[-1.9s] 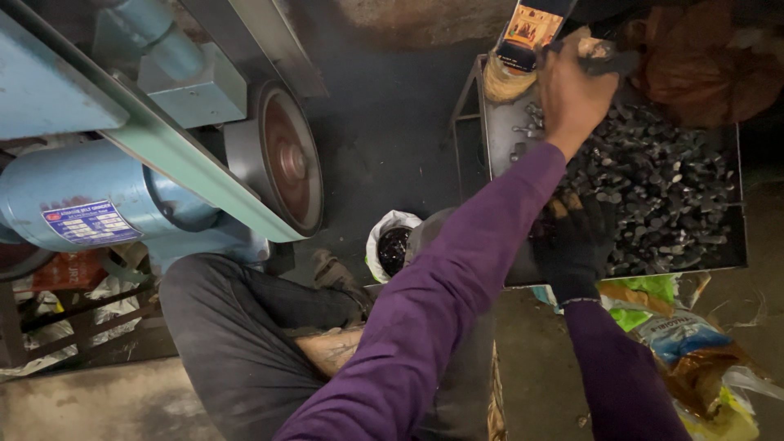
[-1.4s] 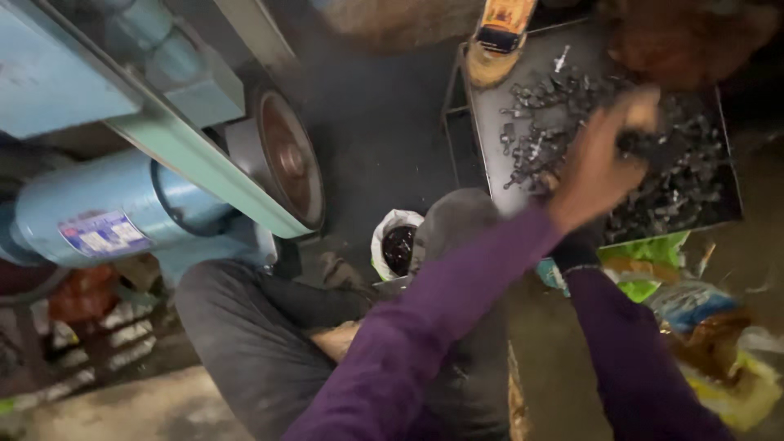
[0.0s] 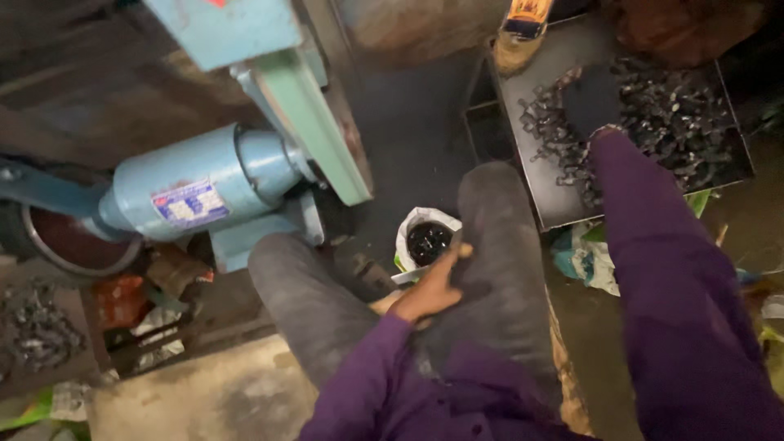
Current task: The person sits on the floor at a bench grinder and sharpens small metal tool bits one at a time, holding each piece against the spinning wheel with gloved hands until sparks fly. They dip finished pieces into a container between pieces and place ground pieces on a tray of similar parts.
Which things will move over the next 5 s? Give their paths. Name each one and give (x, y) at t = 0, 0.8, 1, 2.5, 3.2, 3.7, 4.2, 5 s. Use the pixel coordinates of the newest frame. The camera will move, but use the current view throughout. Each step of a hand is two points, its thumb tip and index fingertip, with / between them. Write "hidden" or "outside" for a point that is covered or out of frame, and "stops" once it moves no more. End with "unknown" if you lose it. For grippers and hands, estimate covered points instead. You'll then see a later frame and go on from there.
small metal tool bit: hidden hidden hidden (384, 221) (383, 217) (389, 191) (378, 198) (385, 194)
left hand: (452, 291)/(466, 246) (399, 242)/(403, 223) (381, 213)/(390, 206) (375, 222)/(385, 204) (376, 234)/(377, 210) (394, 218)/(388, 193) (375, 223)/(376, 209) (384, 220)/(384, 198)
right hand: (558, 73)/(566, 76) (514, 121)/(514, 109) (406, 212)/(392, 200) (385, 216)/(380, 223) (387, 232)/(384, 211) (394, 189)/(390, 196) (383, 223)/(382, 225) (390, 185)/(387, 190)

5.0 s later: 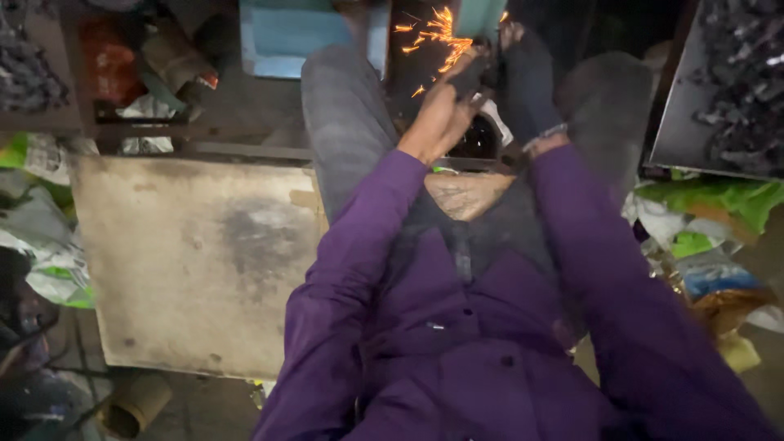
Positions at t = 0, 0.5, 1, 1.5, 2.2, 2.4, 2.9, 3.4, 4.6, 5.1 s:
small metal tool bit: hidden hidden hidden (452, 93) (467, 58) (471, 74) (469, 64) (490, 44) (493, 41) hidden
left hand: (464, 82)/(474, 52) (467, 146)/(475, 115) (456, 109)/(470, 81) (442, 90)/(448, 68) (454, 83)/(463, 56) (454, 79)/(468, 55) (453, 81)/(463, 62) (478, 84)/(488, 48) (463, 81)/(471, 51) (480, 153)/(513, 110)

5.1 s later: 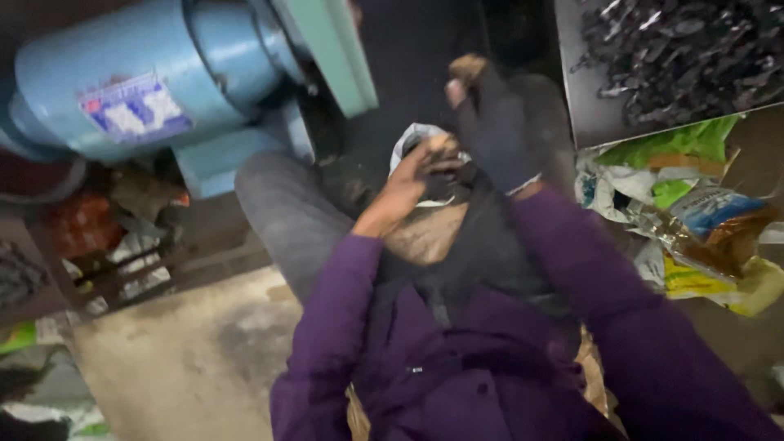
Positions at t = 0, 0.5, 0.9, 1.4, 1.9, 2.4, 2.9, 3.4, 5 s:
small metal tool bit: hidden hidden hidden (378, 143) (389, 115) (382, 114) (392, 130) (393, 102) hidden
left hand: (426, 193)/(439, 145) (398, 185)/(403, 147) (384, 140)/(385, 127) (372, 152)/(372, 130) (383, 147)/(380, 120) (377, 132)/(389, 116) (377, 142)/(379, 122) (393, 131)/(391, 103) (454, 215)/(480, 174)
right hand: (468, 82)/(473, 69) outside (423, 112)/(424, 98) (388, 160)/(378, 163) (391, 130)/(384, 130) (393, 119)/(388, 128) (390, 148)/(386, 131) (405, 105)/(401, 113) unknown

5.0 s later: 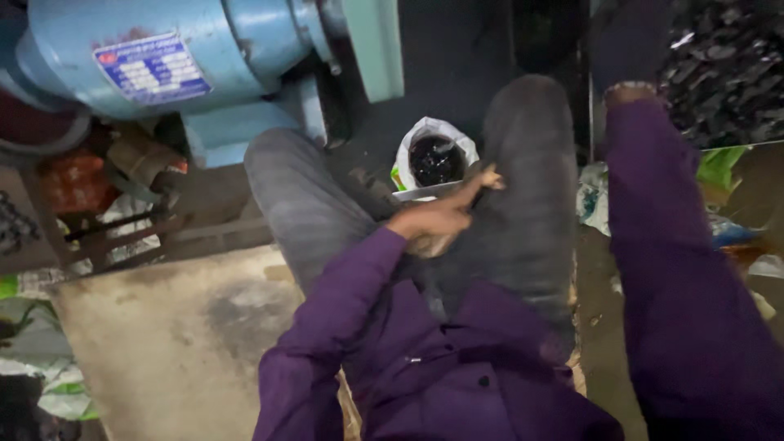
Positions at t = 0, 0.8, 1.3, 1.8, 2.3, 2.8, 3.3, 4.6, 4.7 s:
small metal tool bit: hidden (382, 135) (403, 101) (406, 119) (400, 115) (414, 92) hidden hidden hidden
left hand: (461, 214)/(492, 175) (381, 142)/(377, 120) (397, 129)/(404, 111) (394, 127)/(410, 107) (392, 127)/(398, 109) (408, 121)/(412, 94) (395, 122)/(401, 107) (422, 176)/(430, 156) (416, 169)/(425, 147)

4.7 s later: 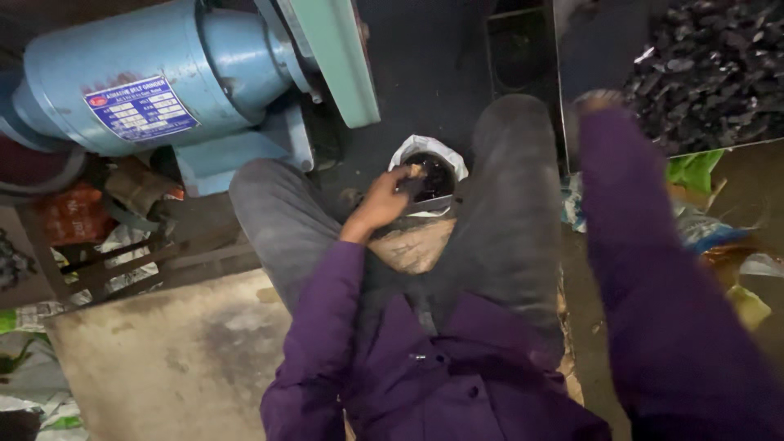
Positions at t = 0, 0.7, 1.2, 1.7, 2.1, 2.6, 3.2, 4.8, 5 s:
small metal tool bit: hidden (382, 130) (391, 127) (382, 123) (388, 120) (396, 115) hidden hidden hidden
left hand: (403, 187)/(410, 166) (367, 162)/(367, 136) (382, 156)/(382, 129) (375, 142)/(385, 122) (375, 162)/(382, 136) (388, 148)/(390, 120) (377, 136)/(387, 127) (418, 183)/(427, 157) (384, 156)/(386, 138)

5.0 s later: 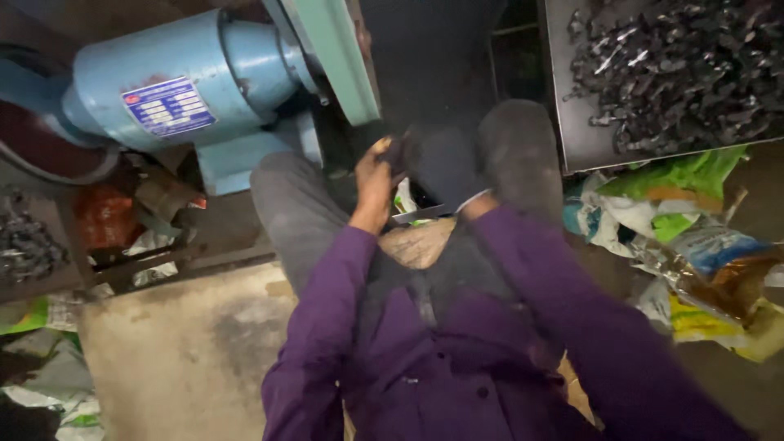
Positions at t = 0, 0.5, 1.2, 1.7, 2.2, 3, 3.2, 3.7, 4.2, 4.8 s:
small metal tool bit: hidden (380, 150) (390, 135) (392, 136) (395, 122) (386, 132) (385, 133) (402, 111) hidden hidden
left hand: (389, 159)/(391, 142) (374, 164)/(373, 136) (384, 145)/(392, 132) (384, 148)/(393, 128) (391, 147)/(390, 123) (379, 145)/(386, 128) (377, 146)/(387, 133) (395, 149)/(397, 124) (413, 196)/(417, 168) (374, 159)/(369, 140)
right hand: (415, 148)/(421, 138) (390, 160)/(387, 165) (392, 152)/(391, 151) (394, 135)/(389, 139) (402, 122)/(396, 131) (388, 150)/(393, 156) (385, 160)/(387, 158) (409, 100)/(402, 106) unknown

